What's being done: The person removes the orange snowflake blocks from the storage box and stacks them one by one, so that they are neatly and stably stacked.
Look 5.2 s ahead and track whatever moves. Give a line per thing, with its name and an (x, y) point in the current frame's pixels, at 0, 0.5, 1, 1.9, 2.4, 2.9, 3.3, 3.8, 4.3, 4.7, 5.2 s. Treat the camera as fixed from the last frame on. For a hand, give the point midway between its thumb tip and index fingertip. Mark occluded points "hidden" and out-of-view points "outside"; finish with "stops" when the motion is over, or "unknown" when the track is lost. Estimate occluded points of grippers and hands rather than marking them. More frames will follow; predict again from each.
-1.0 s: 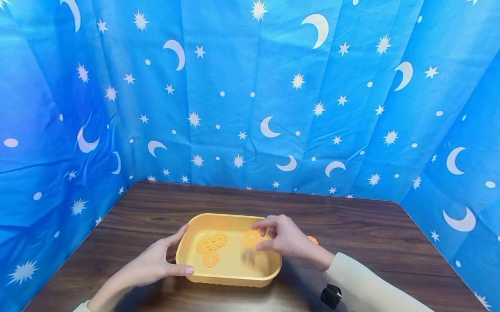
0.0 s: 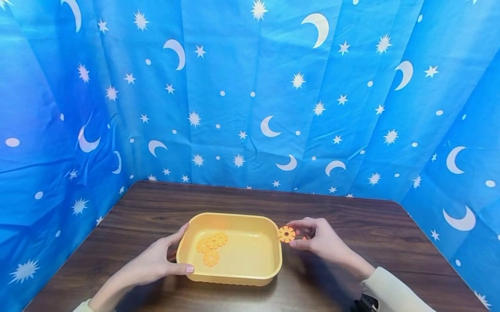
orange snowflake block: (287, 234) (306, 236) (312, 238) stops
right hand: (291, 234) (310, 236) (317, 239) (316, 240) (315, 242) (315, 242) (313, 240) (296, 235) (274, 234) (255, 237) (235, 242)

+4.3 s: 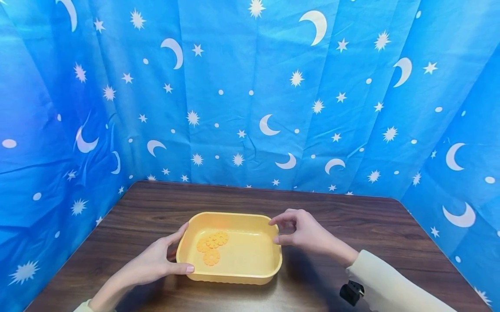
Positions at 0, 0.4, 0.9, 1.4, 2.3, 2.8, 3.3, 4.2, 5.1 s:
orange snowflake block: (211, 257) (211, 257) (211, 257) (211, 257) (211, 257) (211, 257) (216, 260) (220, 258) (223, 255)
right hand: (274, 233) (255, 236) (235, 241) (224, 250) (218, 257) (217, 259) (224, 259) stops

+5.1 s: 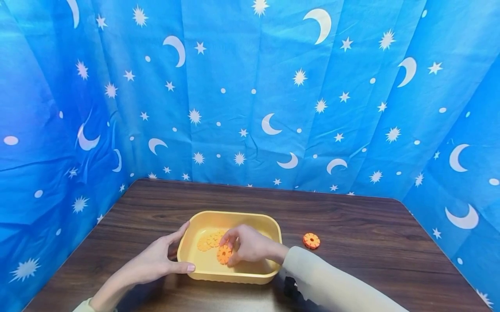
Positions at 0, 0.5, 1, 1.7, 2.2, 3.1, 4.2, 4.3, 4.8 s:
orange snowflake block: (224, 254) (224, 251) (225, 247) (233, 242) (256, 237) (289, 232) (313, 236) (315, 237) (314, 240)
right hand: (228, 256) (227, 251) (230, 248) (238, 242) (259, 236) (293, 231) (317, 235) stops

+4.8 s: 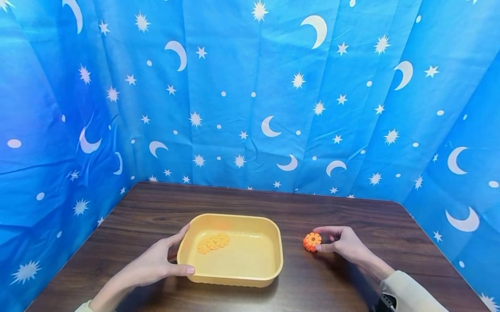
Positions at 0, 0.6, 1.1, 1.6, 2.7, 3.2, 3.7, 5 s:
right hand: (318, 238) (317, 240) (317, 240) (307, 233) (259, 228) (240, 235) (235, 241) (226, 240)

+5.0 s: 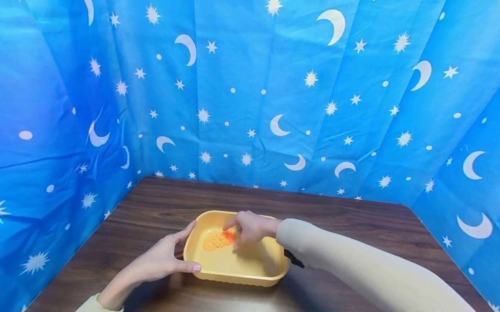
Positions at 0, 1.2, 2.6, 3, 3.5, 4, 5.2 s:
orange snowflake block: (228, 237) (232, 248) (232, 254) (233, 252) (232, 251) (235, 248) (260, 236)
right hand: (232, 239) (236, 248) (238, 253) (238, 251) (237, 249) (241, 248) (267, 236)

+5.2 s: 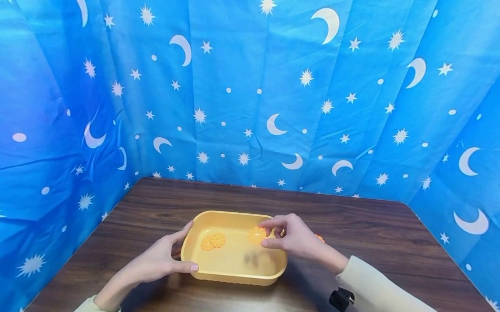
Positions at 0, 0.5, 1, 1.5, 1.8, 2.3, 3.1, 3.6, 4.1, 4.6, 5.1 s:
orange snowflake block: (257, 235) (275, 231) (293, 229) (310, 231) (317, 234) (318, 239) (317, 240) (316, 241) (315, 243) (315, 243) hidden
right hand: (264, 236) (281, 232) (298, 229) (315, 232) (323, 235) (324, 239) (325, 241) (323, 241) (321, 237) (297, 228) (259, 222)

